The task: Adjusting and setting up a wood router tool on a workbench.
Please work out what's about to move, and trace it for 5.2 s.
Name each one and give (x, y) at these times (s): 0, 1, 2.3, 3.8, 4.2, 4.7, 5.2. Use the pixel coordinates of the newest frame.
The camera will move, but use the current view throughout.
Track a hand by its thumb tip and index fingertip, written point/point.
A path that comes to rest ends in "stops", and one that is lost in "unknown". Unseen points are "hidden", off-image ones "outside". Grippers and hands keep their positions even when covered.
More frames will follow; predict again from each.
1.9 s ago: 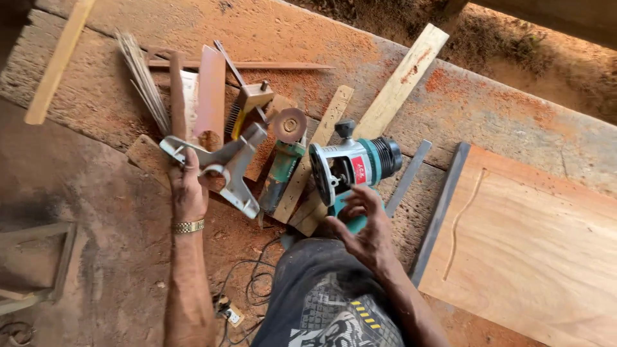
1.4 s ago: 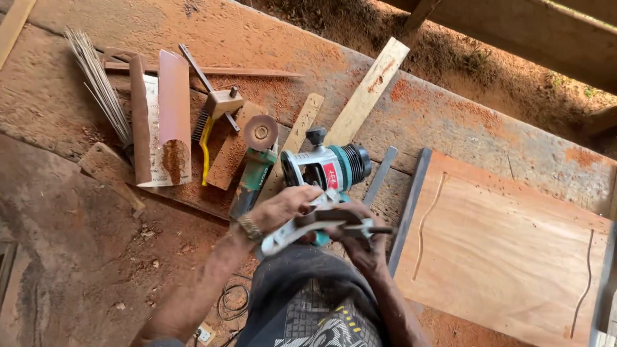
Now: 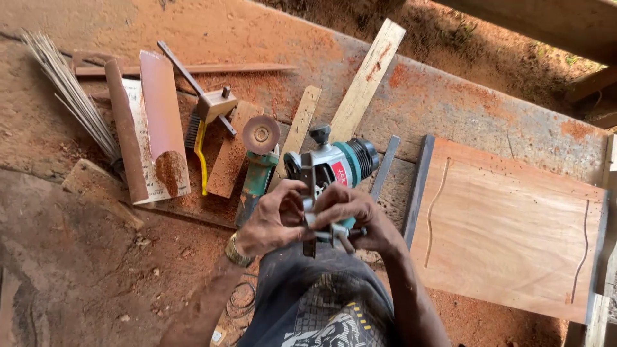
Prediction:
silver Y-shaped router edge guide: (318, 216) (317, 212) (317, 197) (344, 189) (407, 219) (434, 241) (433, 234)
teal and silver wood router: (334, 172) (334, 172) (334, 172) (337, 193) (377, 228) (395, 243) (395, 237)
left hand: (313, 241)/(313, 192) (314, 218)/(306, 203) (337, 224)/(328, 196) (324, 177)/(317, 161) (394, 206)/(367, 200) (430, 222)/(405, 206) (428, 216)/(421, 203)
right hand: (328, 250)/(317, 226) (324, 219)/(328, 204) (344, 210)/(338, 199) (348, 202)/(357, 190) (414, 214)/(403, 209) (448, 238)/(423, 226) (455, 241)/(432, 230)

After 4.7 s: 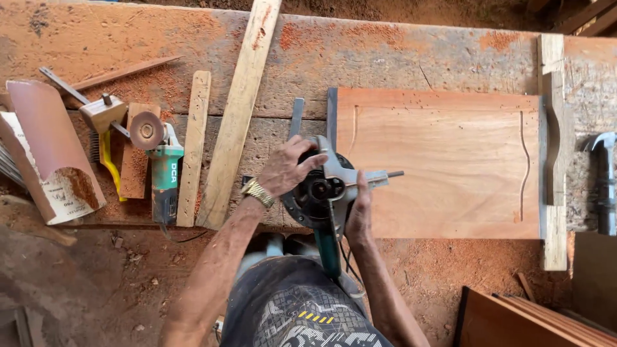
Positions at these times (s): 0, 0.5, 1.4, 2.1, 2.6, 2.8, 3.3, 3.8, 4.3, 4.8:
silver Y-shaped router edge guide: (347, 178) (341, 172) (338, 169) (344, 172) (348, 173) (347, 175) (343, 177) (343, 175) (347, 174) (348, 169)
left hand: (325, 160)/(311, 153) (318, 155)/(321, 144) (315, 153)/(308, 138) (306, 153)/(306, 135) (307, 155)/(310, 136) (304, 159)/(307, 140) (302, 160)/(306, 143) (303, 162)/(306, 146) (323, 192)/(311, 187) (318, 186)/(311, 186)
right hand: (361, 172)/(340, 167) (366, 173)/(351, 169) (383, 174)/(370, 161) (385, 172)/(366, 158) (386, 174)/(369, 159) (383, 175)/(367, 161) (369, 177)/(362, 182) (363, 170)/(366, 166) (366, 165)/(369, 162) (366, 160)/(367, 164)

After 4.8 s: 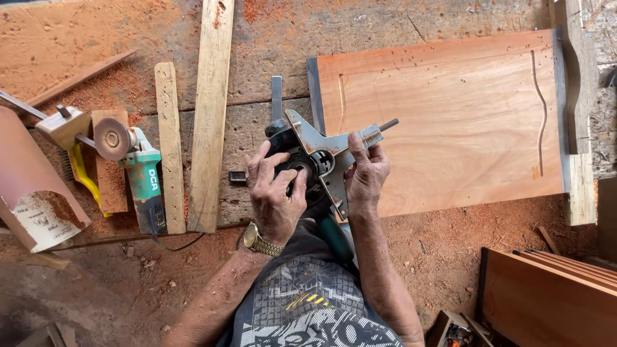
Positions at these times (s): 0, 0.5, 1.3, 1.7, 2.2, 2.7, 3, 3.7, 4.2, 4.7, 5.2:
steel try square with black handle: (277, 106) (277, 106) (277, 106) (277, 106) (277, 106) (277, 106) (281, 108) (246, 118) (248, 188) (260, 184) (264, 182)
left hand: (305, 172)/(296, 174) (302, 171)/(297, 174) (302, 176)/(293, 161) (303, 176)/(291, 161) (302, 176)/(292, 163) (295, 167)/(284, 161) (260, 133)/(254, 136) (256, 126)/(246, 116) (257, 188)/(248, 173) (272, 184)/(263, 169) (276, 185)/(270, 168)
right hand: (354, 136)/(358, 139) (355, 135)/(357, 139) (356, 136)/(352, 136) (358, 134)/(356, 134) (355, 133)/(356, 134) (357, 131)/(353, 138) (363, 132)/(356, 139) (352, 137)/(359, 132) (347, 146)/(350, 141) stops

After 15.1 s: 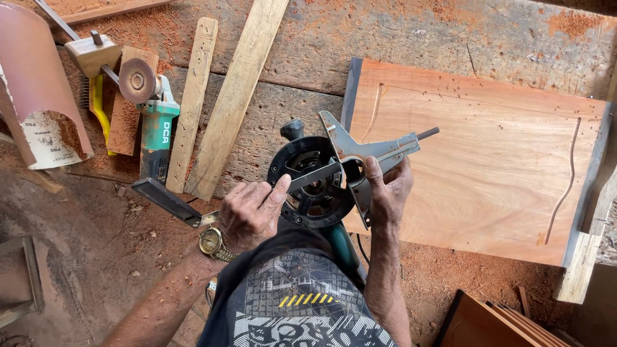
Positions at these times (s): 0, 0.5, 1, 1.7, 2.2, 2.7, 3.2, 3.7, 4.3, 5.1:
silver Y-shaped router edge guide: (367, 151) (367, 149) (369, 148) (367, 150) (367, 149) (368, 149) (369, 151) (372, 157) (349, 165) (354, 166)
teal and silver wood router: (311, 182) (311, 179) (315, 178) (314, 180) (314, 180) (314, 179) (316, 181) (321, 190) (305, 193) (305, 188)
steel try square with black handle: (281, 188) (278, 182) (280, 182) (281, 182) (281, 183) (282, 182) (234, 140) (251, 146) stops
left hand: (280, 198)/(289, 173) (284, 195)/(289, 168) (284, 192)/(285, 165) (281, 194)/(289, 168) (283, 193)/(291, 168) (284, 193)/(292, 168) (248, 138)/(244, 123) (324, 136)/(324, 128) (321, 170)/(328, 168) (331, 165)/(344, 164)
right hand: (368, 157)/(379, 149) (367, 156)/(377, 149) (371, 156)/(379, 148) (369, 156)/(380, 148) (369, 156)/(379, 150) (370, 156)/(380, 149) (372, 158)/(381, 151) (377, 165)/(382, 156) (355, 171)/(380, 149) (356, 170)/(383, 149)

